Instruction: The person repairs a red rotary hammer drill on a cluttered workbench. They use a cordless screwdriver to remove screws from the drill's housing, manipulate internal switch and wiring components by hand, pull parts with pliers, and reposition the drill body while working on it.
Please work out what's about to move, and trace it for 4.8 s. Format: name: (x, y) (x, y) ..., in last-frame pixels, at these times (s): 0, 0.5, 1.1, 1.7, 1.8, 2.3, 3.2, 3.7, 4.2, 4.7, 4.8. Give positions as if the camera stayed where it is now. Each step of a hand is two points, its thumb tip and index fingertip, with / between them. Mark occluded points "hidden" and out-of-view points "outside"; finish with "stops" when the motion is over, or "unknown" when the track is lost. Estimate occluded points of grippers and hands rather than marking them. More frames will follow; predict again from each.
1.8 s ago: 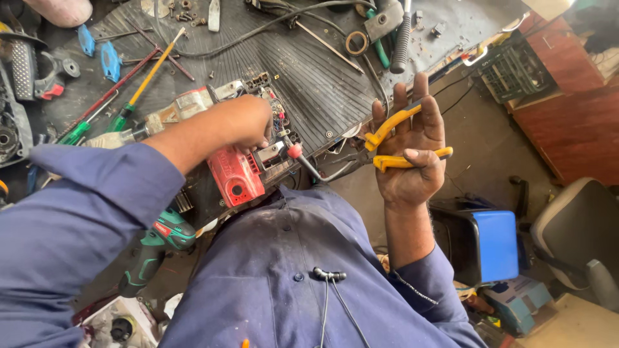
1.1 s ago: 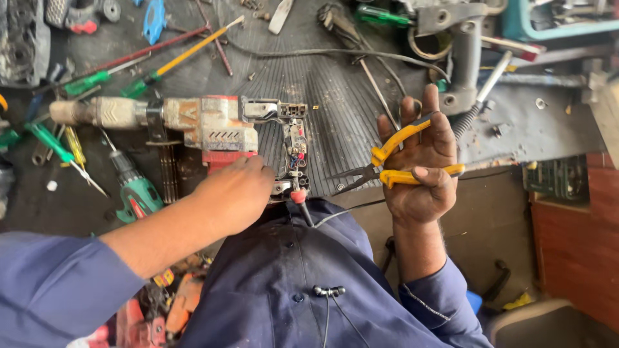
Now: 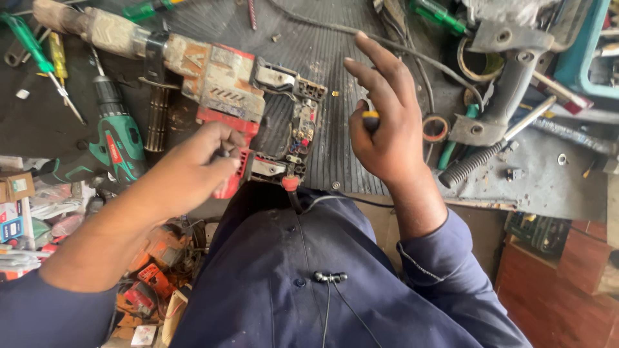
red rotary hammer drill: (218, 81) (218, 81) (218, 81) (220, 86) (222, 87) (218, 77) (215, 61) (218, 67) (215, 65) (223, 73) (227, 72)
left hand: (236, 159)/(243, 146) (185, 162)/(197, 166) (183, 180)/(198, 167) (227, 155)/(232, 142) (238, 159)/(249, 148) (252, 154)/(260, 153) (258, 150)/(269, 146) (254, 153)/(262, 154) (240, 178)/(244, 153) (236, 163)/(231, 142) (229, 153)/(228, 137)
right hand: (371, 111)/(357, 69) (322, 124)/(325, 113) (292, 162)/(273, 127) (310, 148)/(314, 135) (310, 141)/(314, 132) (330, 171)/(329, 154) (259, 183)/(272, 167) (264, 179)/(274, 163) (258, 180)/(268, 159) (255, 187)/(259, 168) (255, 187)/(259, 169)

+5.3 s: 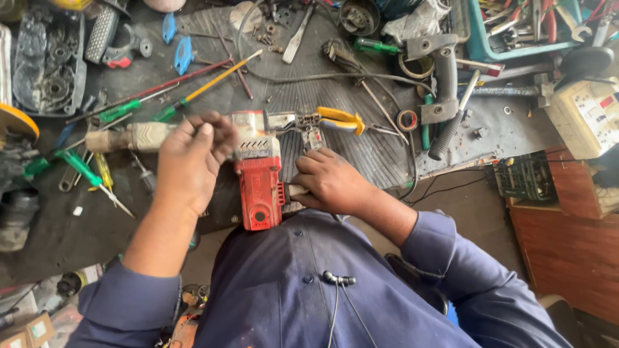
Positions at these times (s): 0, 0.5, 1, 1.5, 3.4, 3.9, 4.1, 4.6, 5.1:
left hand: (211, 129)/(217, 120) (262, 169)/(279, 170) (264, 127)/(265, 120) (279, 113)/(278, 105) (274, 78)/(282, 84) (275, 77)/(268, 40) (266, 107)/(256, 80) (268, 130)/(256, 103) (266, 129)/(254, 96)
right hand: (295, 201)/(297, 185) (291, 179)/(283, 161) (294, 139)/(292, 107) (290, 126)/(291, 117) (301, 104)/(303, 84) (278, 88)/(277, 68) (275, 100)/(270, 87) (275, 109)/(273, 103) (273, 115)/(271, 110)

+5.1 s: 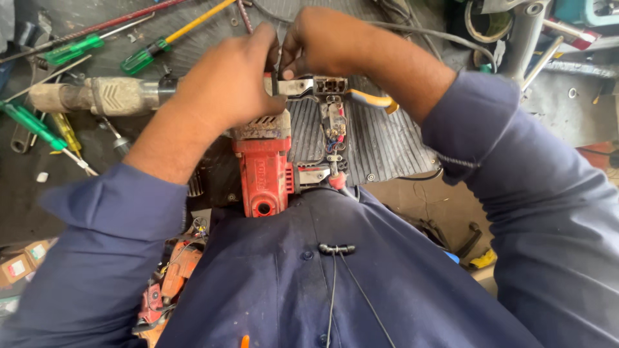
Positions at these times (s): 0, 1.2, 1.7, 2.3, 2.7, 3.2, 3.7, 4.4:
red rotary hammer drill: (256, 124) (250, 111) (250, 111) (250, 111) (250, 111) (251, 150) (254, 127) (228, 88)
grey plastic handle cover: (524, 39) (524, 39) (534, 32) (440, 117) (344, 138) (336, 126) stops
left hand: (278, 100)/(266, 53) (244, 30)/(245, 41) (199, 29)/(205, 18) (275, 138)/(265, 61) (291, 129)/(298, 92) (286, 110)/(282, 74) (324, 110)/(295, 74) (314, 93)/(335, 59)
right hand: (288, 78)/(286, 69) (391, 118)/(394, 91) (483, 79)/(514, 54) (421, 158)/(455, 130) (341, 169)/(363, 149) (310, 208)/(320, 171) (329, 191)/(358, 138) (330, 132)/(333, 105)

